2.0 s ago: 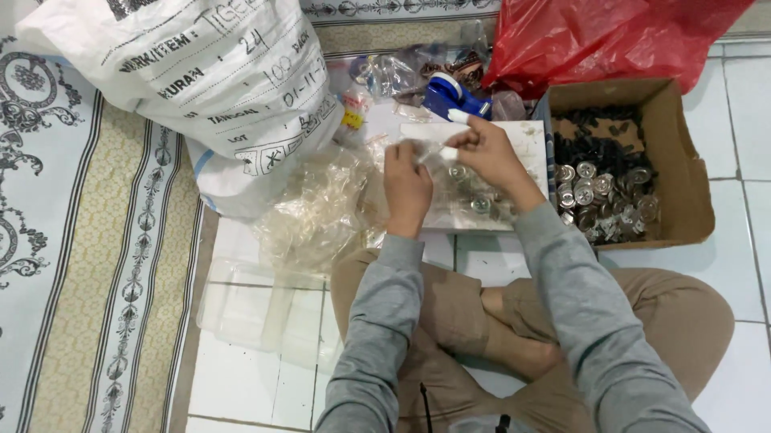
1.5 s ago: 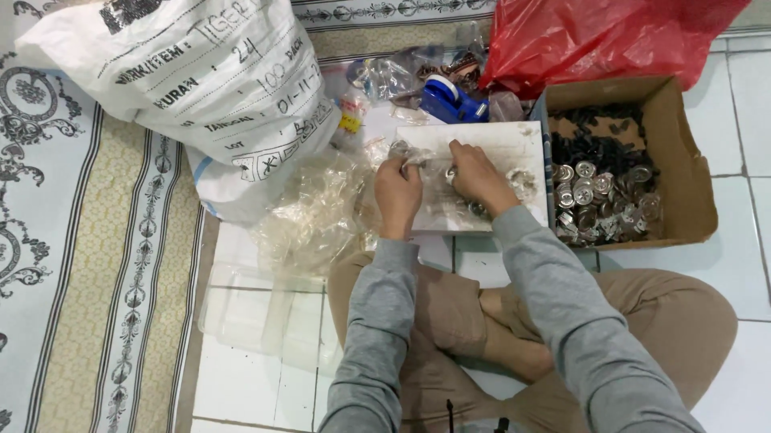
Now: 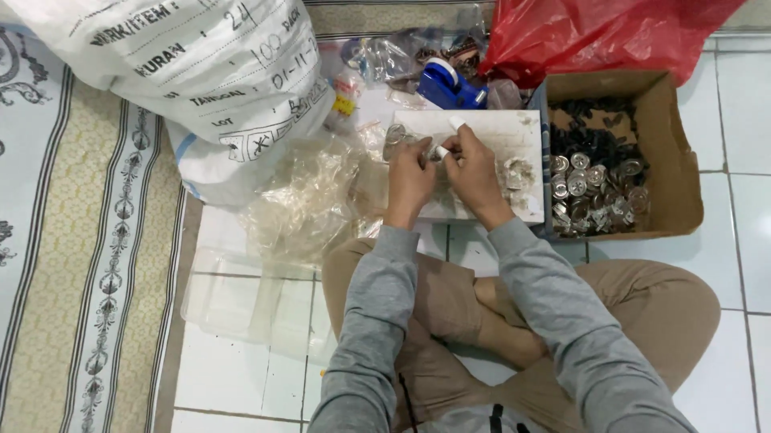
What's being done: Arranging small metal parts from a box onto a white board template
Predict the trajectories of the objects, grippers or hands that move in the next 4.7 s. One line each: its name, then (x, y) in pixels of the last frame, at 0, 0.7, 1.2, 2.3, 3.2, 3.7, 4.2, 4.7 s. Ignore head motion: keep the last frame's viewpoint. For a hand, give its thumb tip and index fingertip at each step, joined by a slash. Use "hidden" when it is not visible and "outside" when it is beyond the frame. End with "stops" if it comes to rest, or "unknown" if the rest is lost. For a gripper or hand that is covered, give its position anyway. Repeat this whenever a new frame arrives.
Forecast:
small clear plastic bag of metal discs: (404, 144) (408, 145) (403, 145) (413, 145) (452, 174) (454, 173) (459, 177) (466, 177)
left hand: (427, 161)/(429, 139) (431, 162)/(432, 142) (431, 164)/(434, 147) (428, 157)/(422, 143) (449, 152)/(436, 139) (447, 148)/(443, 129) (460, 143)/(465, 133) (474, 181)/(450, 121)
right hand: (445, 152)/(447, 139) (477, 208)/(478, 186) (477, 204)/(478, 167) (453, 144)/(466, 112) (484, 212)/(476, 207) (481, 217)/(478, 211) (482, 219)/(482, 210) (487, 220)/(478, 193)

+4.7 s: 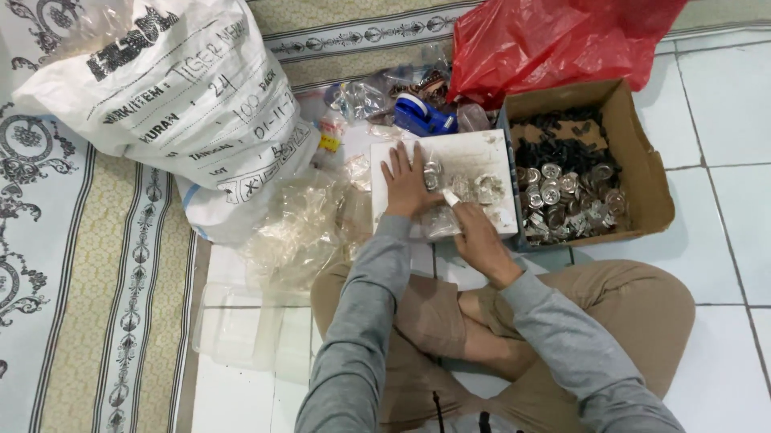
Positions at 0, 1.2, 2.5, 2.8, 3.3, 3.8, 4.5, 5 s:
small clear plastic bag of metal discs: (436, 195) (427, 190) (433, 196) (432, 193) (432, 188) (428, 186) (451, 183) (451, 185)
left hand: (446, 197)/(416, 145) (431, 239)/(431, 222) (422, 222)/(418, 217) (428, 228)/(430, 221) (425, 209)/(425, 204) (425, 203)/(418, 204) (447, 128)/(427, 126) (446, 131)/(431, 117)
right hand: (459, 233)/(447, 209) (470, 226)/(459, 220) (470, 225)/(463, 208) (458, 231)/(449, 214) (453, 211)/(452, 194) (436, 233)/(434, 208) (430, 231)/(426, 207) (429, 234)/(428, 212)

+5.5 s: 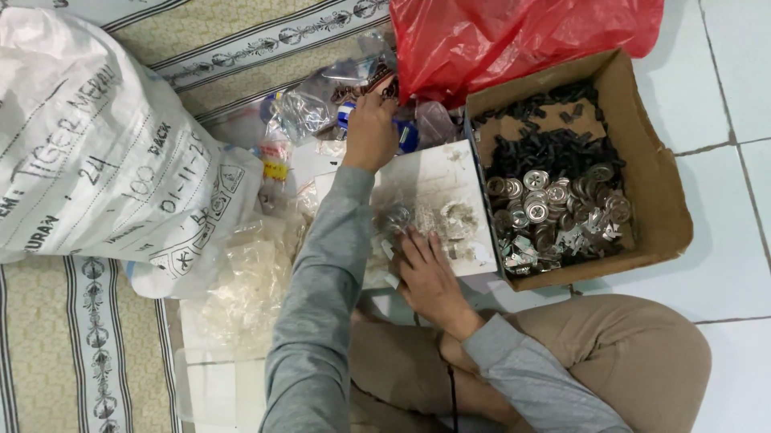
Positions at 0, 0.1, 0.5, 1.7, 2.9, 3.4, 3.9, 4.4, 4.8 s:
small clear plastic bag of metal discs: (398, 223) (395, 220) (385, 224) (377, 225) (376, 222) (374, 229) stops
left hand: (391, 128)/(391, 112) (381, 140)/(379, 133) (383, 255)/(385, 233) (397, 264)/(392, 246) (392, 265)/(392, 250) (378, 261)/(381, 244) (385, 251)/(385, 226) (384, 255)/(383, 227) (394, 260)/(396, 242)
right hand: (398, 281)/(399, 260) (397, 280)/(401, 264) (405, 272)/(394, 247) (402, 133)/(396, 101) (407, 136)/(418, 75) (417, 229)/(447, 183) (395, 229)/(418, 201) (396, 237)/(415, 210) (386, 236)/(419, 211)

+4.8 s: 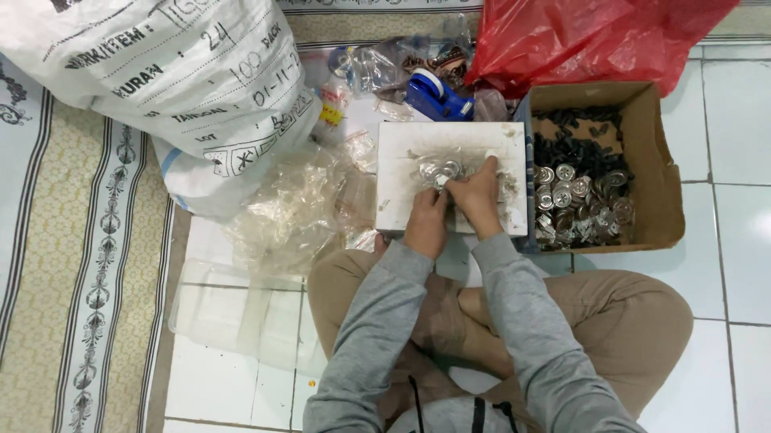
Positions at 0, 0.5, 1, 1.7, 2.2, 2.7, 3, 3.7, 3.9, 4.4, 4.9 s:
small clear plastic bag of metal discs: (440, 171) (439, 172) (442, 169) (452, 195) (330, 234) (290, 317) (299, 316) (308, 321) stops
left hand: (443, 206)/(449, 191) (448, 212)/(449, 202) (447, 194)/(448, 190) (434, 195)/(430, 200) (322, 247)/(324, 242) (290, 328)/(280, 320) (301, 325)/(276, 318) (449, 117)/(432, 116) (436, 112)/(429, 116) (530, 134)/(523, 131) (576, 193)/(571, 180)
right hand: (442, 183)/(475, 169) (469, 172)/(494, 164) (484, 192)/(512, 179) (466, 191)/(476, 181) (334, 227)/(337, 199) (298, 304)/(286, 285) (291, 302)/(281, 286) (502, 217)/(507, 203) (520, 209)/(521, 198) (566, 188)/(569, 174) (633, 206)/(647, 198)

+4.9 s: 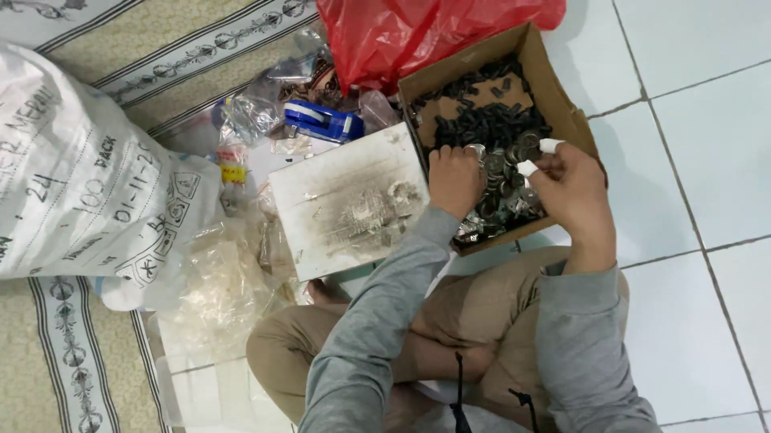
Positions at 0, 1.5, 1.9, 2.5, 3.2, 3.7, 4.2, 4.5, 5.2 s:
first handful of silver metal discs: (477, 154) (379, 196) (373, 203) (367, 200) stops
second handful of silver metal discs: hidden hidden hidden (518, 142) (534, 141) (526, 135) (522, 145) (470, 145) (363, 163)
left hand: (481, 172)/(470, 160) (367, 209)/(362, 189) (370, 229)/(348, 202) (507, 161)/(495, 160) (523, 159)/(524, 131) (527, 157)/(522, 137) (521, 150)/(518, 138) (469, 149)/(464, 136) (341, 184)/(337, 170)
right hand: (532, 175)/(549, 156) (391, 183)/(393, 179) (394, 194)/(386, 184) (541, 154)/(549, 130) (542, 157)/(552, 125) (539, 158)/(544, 138) (531, 156)/(538, 138) (470, 151)/(477, 133) (387, 159)/(381, 145)

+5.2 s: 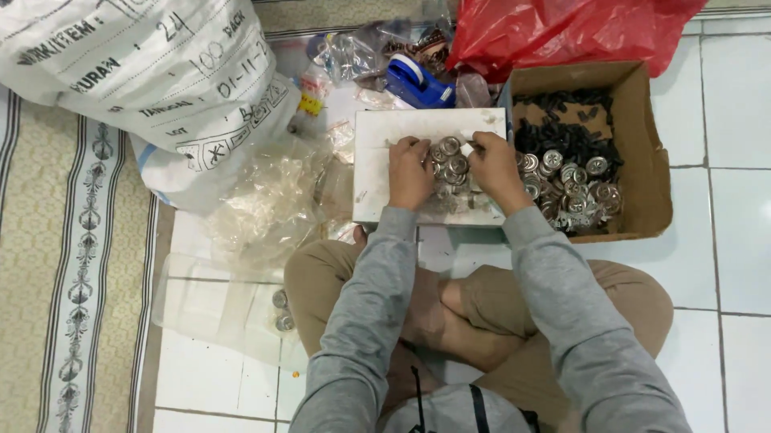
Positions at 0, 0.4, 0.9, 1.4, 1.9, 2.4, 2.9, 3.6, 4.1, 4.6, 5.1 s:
first handful of silver metal discs: (446, 172) (443, 171) (434, 168) (424, 172) stops
small empty clear plastic bag: hidden hidden hidden hidden hidden (257, 205) (244, 157) (411, 148) (388, 170) (368, 186) (370, 147)
left hand: (429, 157)/(429, 142) (432, 178)/(431, 151) (445, 179)/(433, 144) (424, 176)/(411, 154) (217, 227)/(200, 242) (269, 223)/(255, 218) (249, 185)/(250, 187) (423, 168)/(361, 146) (391, 190)/(385, 182) (365, 183)/(364, 189) (363, 178)/(354, 166)
right hand: (474, 151)/(472, 137) (463, 168)/(458, 157) (446, 167)/(439, 132) (444, 173)/(445, 139) (440, 169)/(452, 160) (434, 169)/(450, 153) (435, 196)/(441, 178) (444, 182)/(443, 170) (413, 167)/(419, 158) (388, 195)/(403, 189) (402, 172)/(410, 142)

